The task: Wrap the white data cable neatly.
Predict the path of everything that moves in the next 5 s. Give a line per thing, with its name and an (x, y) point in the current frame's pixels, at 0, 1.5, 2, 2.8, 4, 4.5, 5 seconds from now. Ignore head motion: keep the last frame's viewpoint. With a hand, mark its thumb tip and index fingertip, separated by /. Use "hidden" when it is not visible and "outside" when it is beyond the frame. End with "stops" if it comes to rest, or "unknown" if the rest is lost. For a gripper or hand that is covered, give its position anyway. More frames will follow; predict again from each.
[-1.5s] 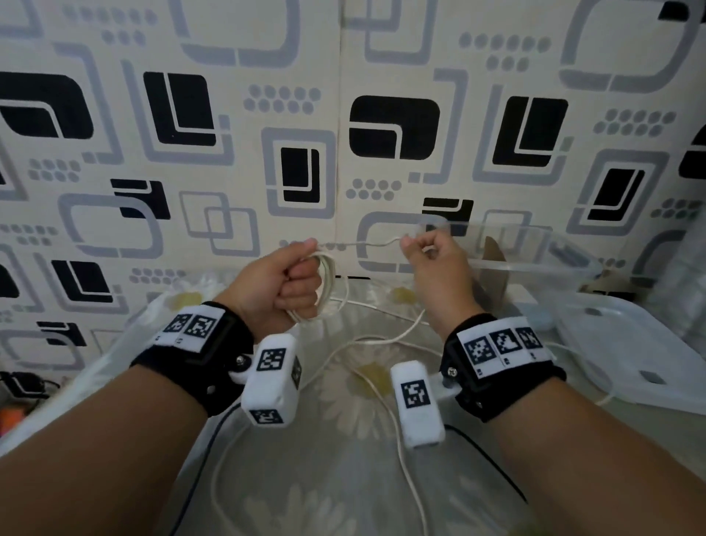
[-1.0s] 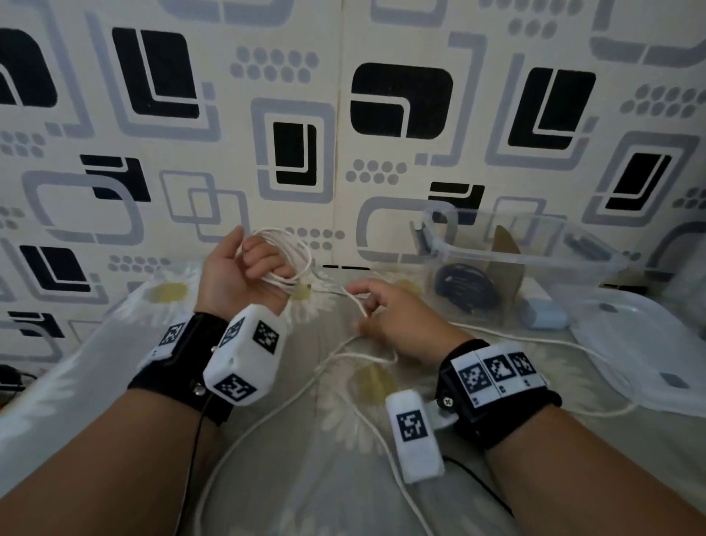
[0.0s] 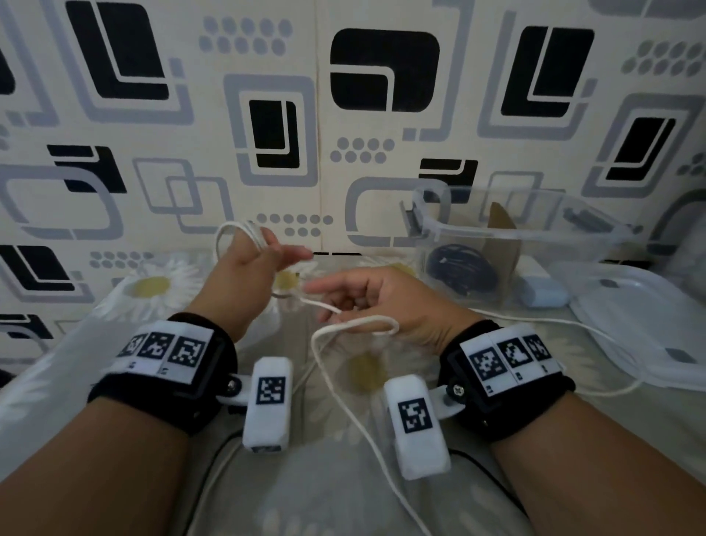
white data cable: (254, 238) (298, 274) (240, 239) (215, 249) (301, 289) (326, 279) (335, 298)
left hand: (276, 242)/(290, 246) (284, 233)/(265, 267) (210, 213)/(203, 234) (179, 210)/(187, 230) (310, 241)/(316, 303) (331, 278)/(330, 299) (322, 247)/(325, 271)
right hand: (332, 324)/(307, 289) (389, 237)/(384, 265) (368, 282)/(367, 291) (322, 321)/(314, 313) (333, 272)/(339, 269) (342, 255)/(313, 252) (333, 236)/(315, 263)

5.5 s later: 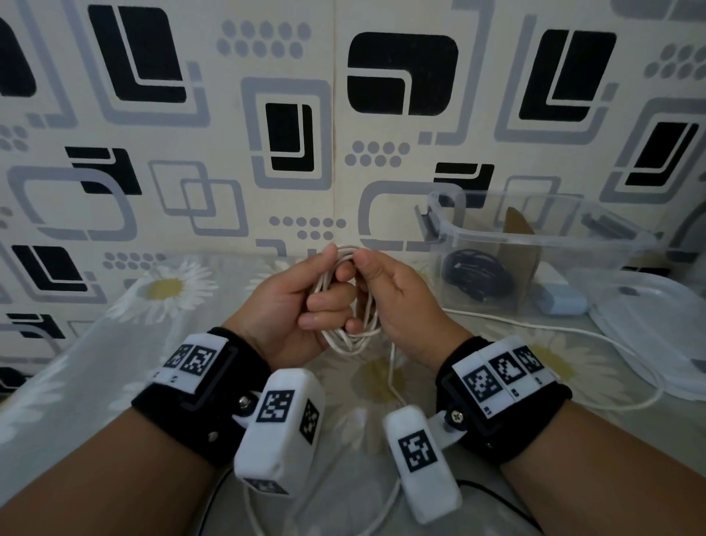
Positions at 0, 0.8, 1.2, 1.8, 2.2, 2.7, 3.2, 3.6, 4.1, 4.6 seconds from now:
white data cable: (355, 307) (306, 257) (271, 243) (259, 254) (290, 262) (325, 305) (338, 289) (303, 260) (314, 265) (319, 277)
left hand: (338, 245)/(344, 276) (272, 217)/(274, 248) (223, 211)/(223, 238) (228, 209)/(235, 230) (283, 212)/(302, 243) (346, 259)/(344, 313) (362, 290)/(338, 312) (307, 237)/(295, 280) (318, 248)/(319, 290) (316, 243)/(303, 289)
right hand: (353, 249)/(334, 271) (338, 294)/(343, 279) (357, 304)/(349, 306) (333, 335)/(312, 325) (335, 318)/(315, 304) (334, 292)/(369, 285) (350, 265)/(366, 279) (416, 226)/(360, 233) (330, 320)/(323, 256) (401, 243)/(380, 228)

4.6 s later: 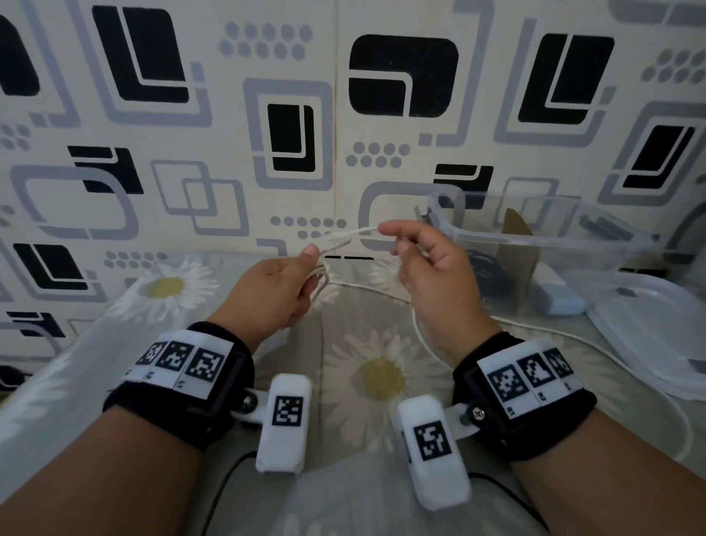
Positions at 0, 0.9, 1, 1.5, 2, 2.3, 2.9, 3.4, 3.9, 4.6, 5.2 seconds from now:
white data cable: (320, 276) (242, 234) (229, 229) (216, 245) (275, 250) (307, 271) (317, 264) (283, 246) (318, 287) (348, 312) (359, 313)
left hand: (317, 242)/(304, 288) (187, 207)/(200, 234) (172, 210)/(189, 233) (178, 214)/(186, 224) (284, 234)/(294, 244) (324, 248)/(327, 293) (322, 261)/(318, 296) (287, 242)/(289, 280) (322, 248)/(316, 296) (341, 244)/(347, 304) (350, 246)/(351, 302)
right hand: (401, 243)/(381, 229) (400, 294)/(366, 289) (392, 307)/(355, 304) (349, 336)/(320, 339) (335, 304)/(329, 299) (350, 273)/(349, 277) (349, 273)/(352, 256) (377, 276)/(359, 266) (362, 278)/(391, 275) (346, 265)/(352, 290) (372, 238)/(377, 290)

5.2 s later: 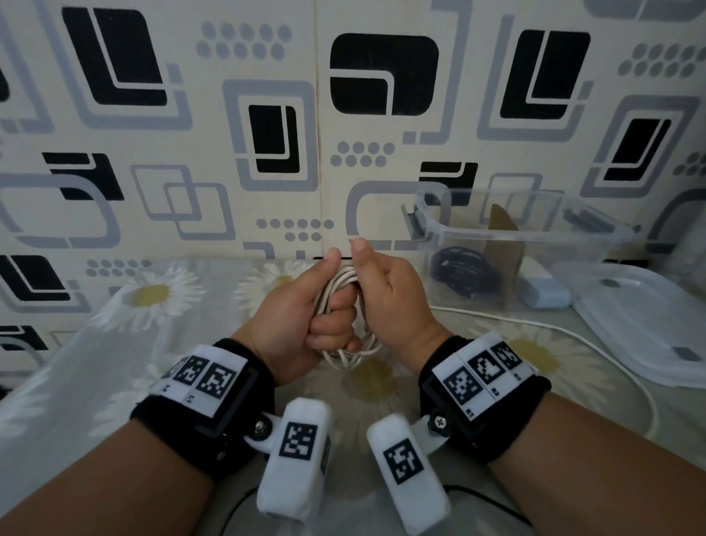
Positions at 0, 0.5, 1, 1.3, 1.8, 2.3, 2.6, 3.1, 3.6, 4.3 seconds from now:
white data cable: (346, 314) (342, 313) (325, 293) (261, 262) (247, 263) (294, 273) (313, 311) (344, 325) (293, 281) (292, 270)
left hand: (335, 247)/(338, 303) (341, 254)/(350, 298) (296, 236)/(303, 274) (215, 225)/(224, 249) (207, 227)/(214, 253) (285, 243)/(301, 262) (322, 247)/(363, 295) (361, 293)/(353, 322) (254, 219)/(266, 265) (244, 210)/(260, 256)
right hand: (357, 238)/(364, 290) (361, 242)/(361, 293) (350, 249)/(347, 270) (346, 289)/(356, 275) (339, 342)/(308, 328) (316, 315)/(299, 304) (317, 310)/(326, 301) (327, 282)/(352, 271) (340, 274)/(347, 265) (351, 266)/(351, 289)

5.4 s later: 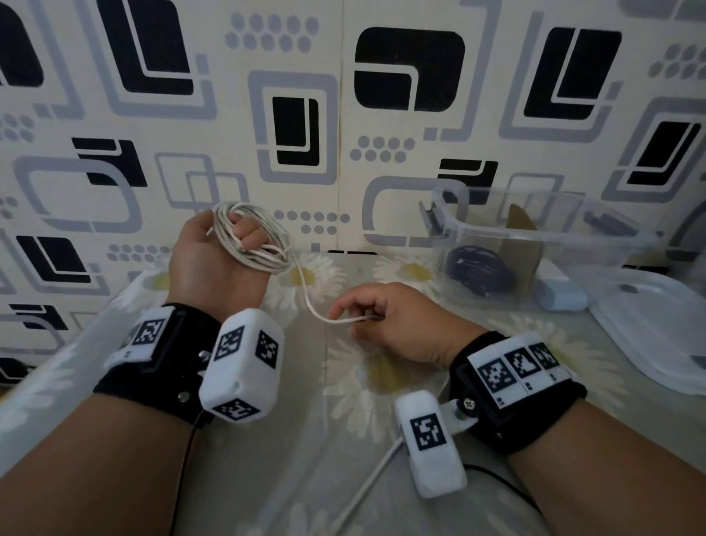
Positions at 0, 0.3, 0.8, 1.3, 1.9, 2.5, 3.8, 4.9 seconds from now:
white data cable: (254, 238) (280, 244) (332, 274) (346, 308) (327, 283) (270, 255) (343, 264) (291, 268)
left hand: (226, 211)/(226, 227) (258, 204)/(271, 224) (335, 257)/(345, 271) (374, 253)/(360, 302) (331, 238)/(328, 265) (230, 207)/(238, 244) (302, 215)/(332, 253) (249, 221)/(272, 232)
right hand: (349, 330)/(326, 318) (337, 321)/(317, 310) (331, 305)/(325, 296) (343, 279)/(361, 275) (359, 254)/(361, 251) (350, 296)/(355, 256) (357, 253)/(352, 265) (363, 271)/(362, 294)

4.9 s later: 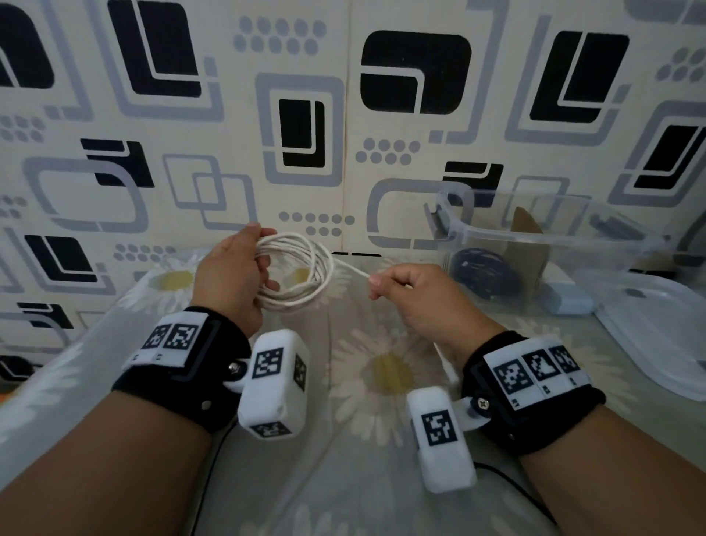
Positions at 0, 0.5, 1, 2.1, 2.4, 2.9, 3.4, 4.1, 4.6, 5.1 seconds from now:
white data cable: (296, 270) (281, 262) (320, 273) (322, 283) (336, 290) (334, 288) (323, 295) (360, 314) (355, 301) (358, 280)
left hand: (255, 222)/(278, 234) (239, 220)/(260, 230) (282, 222)/(306, 235) (284, 224)/(311, 235) (319, 242)/(330, 254) (306, 252)/(314, 256) (296, 238)/(303, 263) (352, 239)/(357, 262) (334, 240)/(349, 255) (321, 238)/(344, 228)
right hand: (368, 273)/(367, 296) (391, 261)/(382, 270) (379, 267)/(371, 268) (346, 280)/(340, 271) (325, 330)/(316, 306) (322, 343)/(313, 333) (337, 334)/(332, 327) (387, 245)/(375, 237) (360, 262)/(377, 229) (372, 251)/(369, 253)

